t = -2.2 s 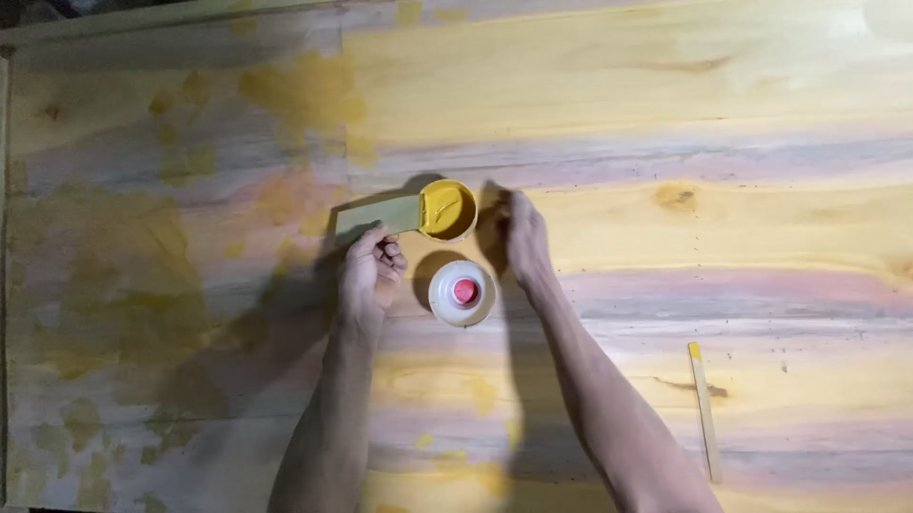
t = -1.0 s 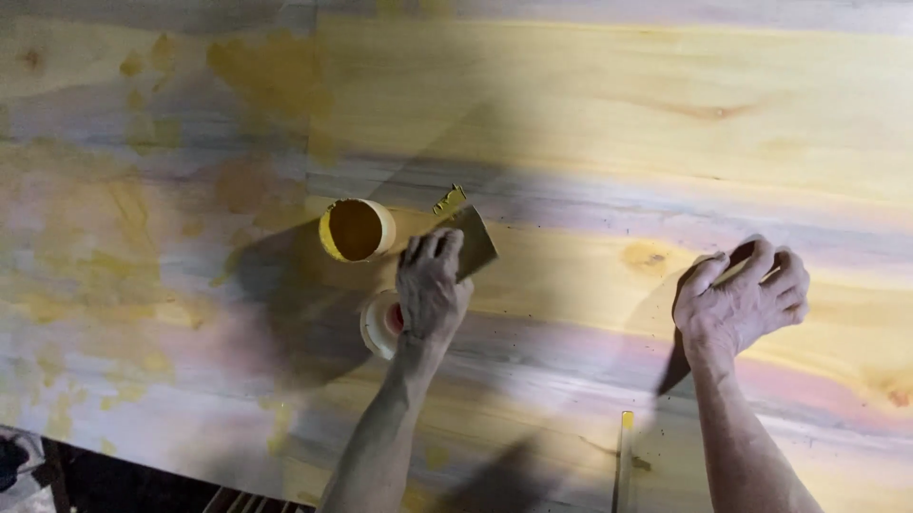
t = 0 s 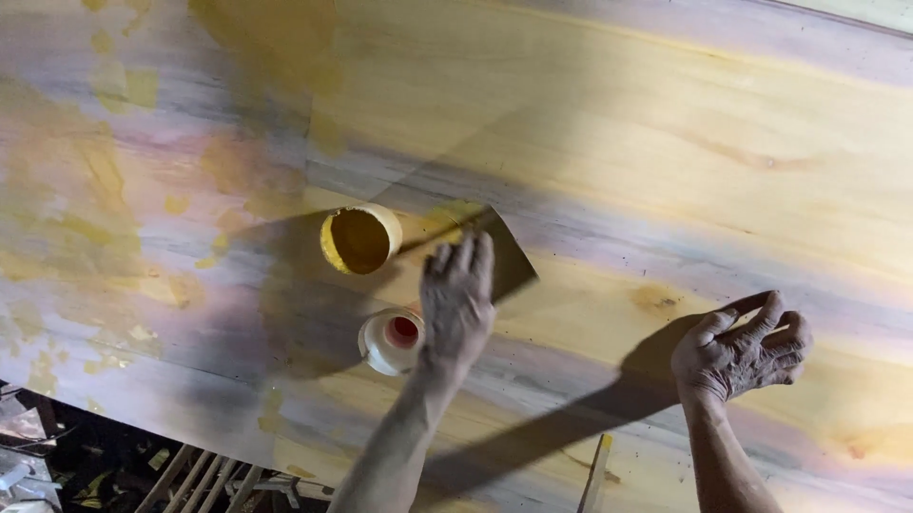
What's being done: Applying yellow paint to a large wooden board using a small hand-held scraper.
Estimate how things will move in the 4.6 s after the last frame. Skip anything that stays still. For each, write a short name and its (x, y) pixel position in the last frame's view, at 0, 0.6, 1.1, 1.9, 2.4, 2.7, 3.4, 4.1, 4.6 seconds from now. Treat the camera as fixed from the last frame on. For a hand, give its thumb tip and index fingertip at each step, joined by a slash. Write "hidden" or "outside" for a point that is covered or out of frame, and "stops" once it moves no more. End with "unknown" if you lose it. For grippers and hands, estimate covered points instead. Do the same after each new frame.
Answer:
pale green flat scraper: (496, 256) (480, 274) (450, 243) (498, 252) (497, 202) (501, 215) (521, 249) (458, 259) (497, 298)
left hand: (470, 274)/(481, 230) (475, 286)/(478, 246) (458, 217)/(472, 203) (490, 300)/(501, 227) (490, 200)/(493, 169) (517, 230)/(498, 187) (508, 241)/(513, 217) (435, 262)/(454, 233) (472, 298)/(477, 267)

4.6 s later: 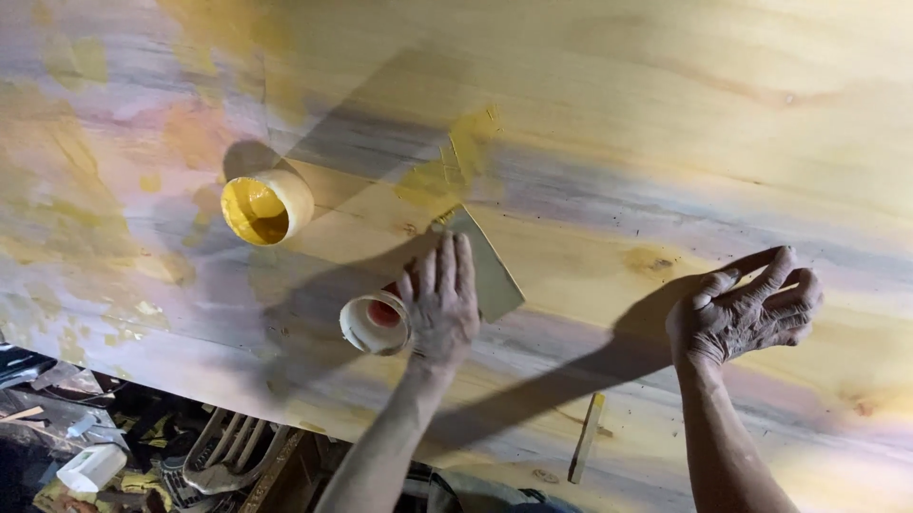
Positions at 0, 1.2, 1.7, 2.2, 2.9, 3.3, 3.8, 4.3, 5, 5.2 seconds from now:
pale green flat scraper: (481, 266) (512, 278) (553, 291) (521, 246) (565, 303) (588, 296) (540, 264) (582, 272) (564, 291) (522, 184)
left hand: (456, 267)/(456, 236) (514, 332)/(506, 246) (532, 279)/(555, 257) (521, 262)/(504, 235) (543, 288)/(561, 273) (553, 280)/(581, 262) (507, 260)/(543, 240) (549, 260)/(576, 239) (526, 287)/(562, 259) (534, 204)/(527, 203)

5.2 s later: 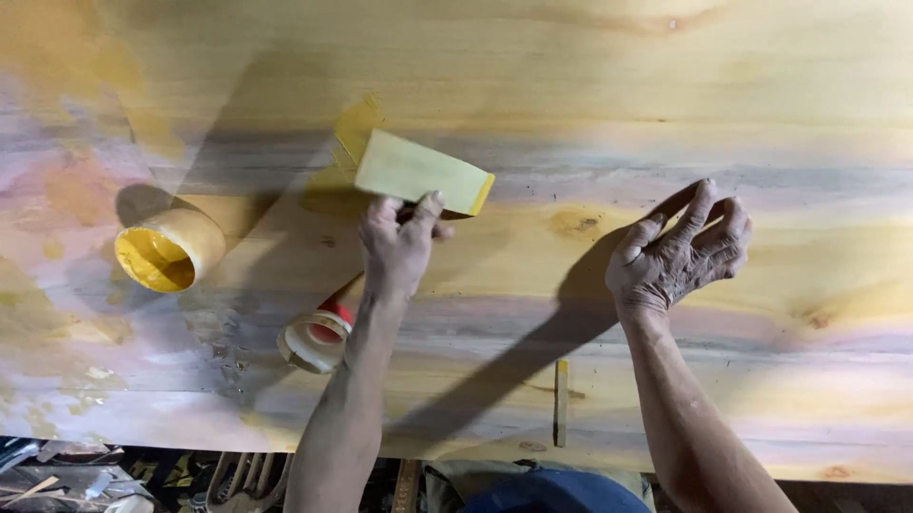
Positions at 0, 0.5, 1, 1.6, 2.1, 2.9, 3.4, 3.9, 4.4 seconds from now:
pale green flat scraper: (424, 174) (376, 175) (440, 267) (409, 262) (449, 234) (436, 238) (545, 240) (514, 218) (494, 109)
left hand: (440, 192)/(436, 191) (388, 192)/(396, 206) (420, 330)/(441, 241) (397, 277)/(419, 227) (421, 273)/(442, 230) (407, 318)/(431, 217) (525, 243)/(548, 217) (507, 236)/(520, 211) (489, 143)/(477, 134)

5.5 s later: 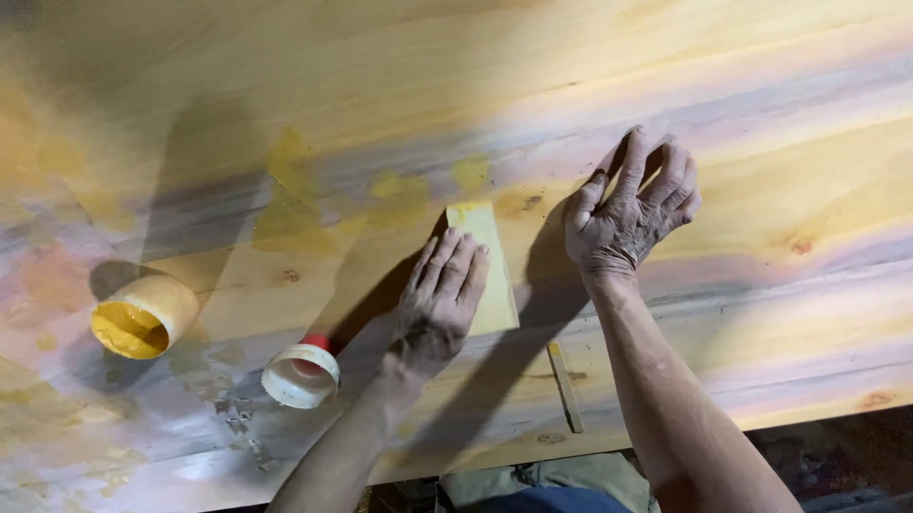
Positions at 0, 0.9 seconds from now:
pale green flat scraper: (482, 266) (439, 159)
left hand: (475, 271)/(484, 251) (443, 175)/(433, 166)

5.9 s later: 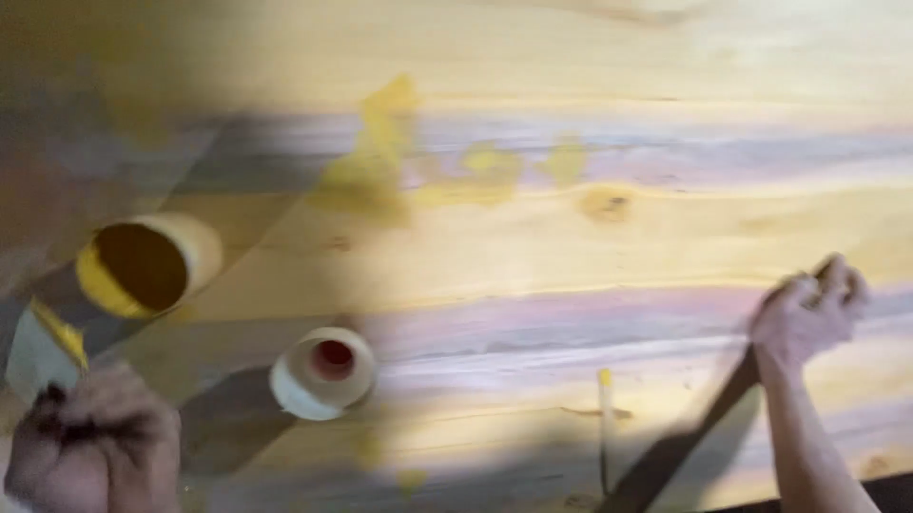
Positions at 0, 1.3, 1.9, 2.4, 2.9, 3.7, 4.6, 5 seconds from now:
pale green flat scraper: (43, 353) (627, 246) (639, 280) (671, 275) (694, 232) (677, 302) (675, 242) (629, 320)
left hand: (72, 393)/(74, 400) (591, 279)/(637, 230) (593, 284)/(637, 250) (653, 310)/(672, 254) (655, 237)/(699, 213) (686, 293)/(663, 284) (670, 288)/(652, 219) (615, 333)/(640, 293)
right hand: (812, 282)/(833, 259) (805, 288)/(860, 263) (808, 290)/(872, 263) (807, 286)/(868, 263) (810, 285)/(870, 262) (796, 286)/(857, 261) stops

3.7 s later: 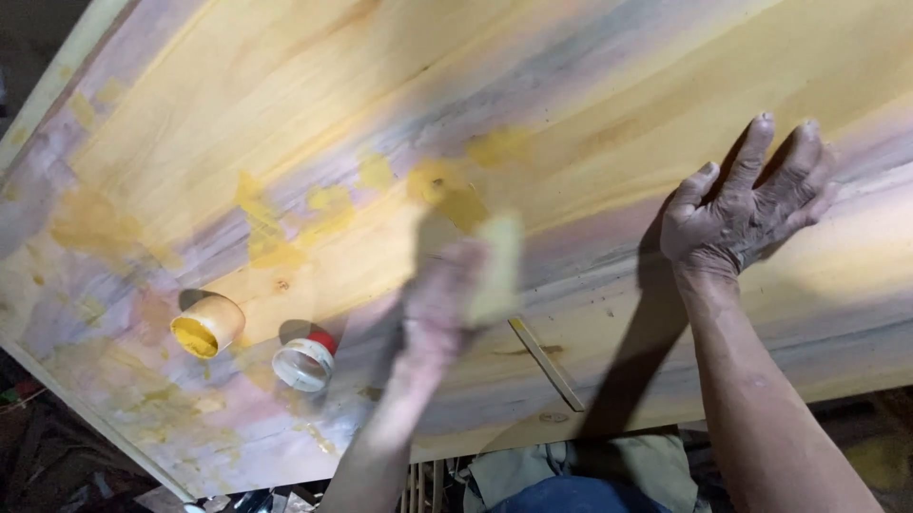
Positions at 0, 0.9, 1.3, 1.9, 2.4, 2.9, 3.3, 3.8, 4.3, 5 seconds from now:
pale green flat scraper: (494, 269) (447, 230) (477, 289) (495, 284) (507, 316) (498, 325) (420, 223) (472, 293) (468, 268) (519, 306)
left hand: (489, 263)/(487, 252) (419, 289)/(437, 209) (475, 301)/(472, 267) (478, 298)/(483, 264) (483, 324)/(502, 300) (493, 324)/(490, 303) (426, 242)/(421, 236) (481, 317)/(467, 273) (446, 318)/(464, 254) (496, 338)/(497, 284)

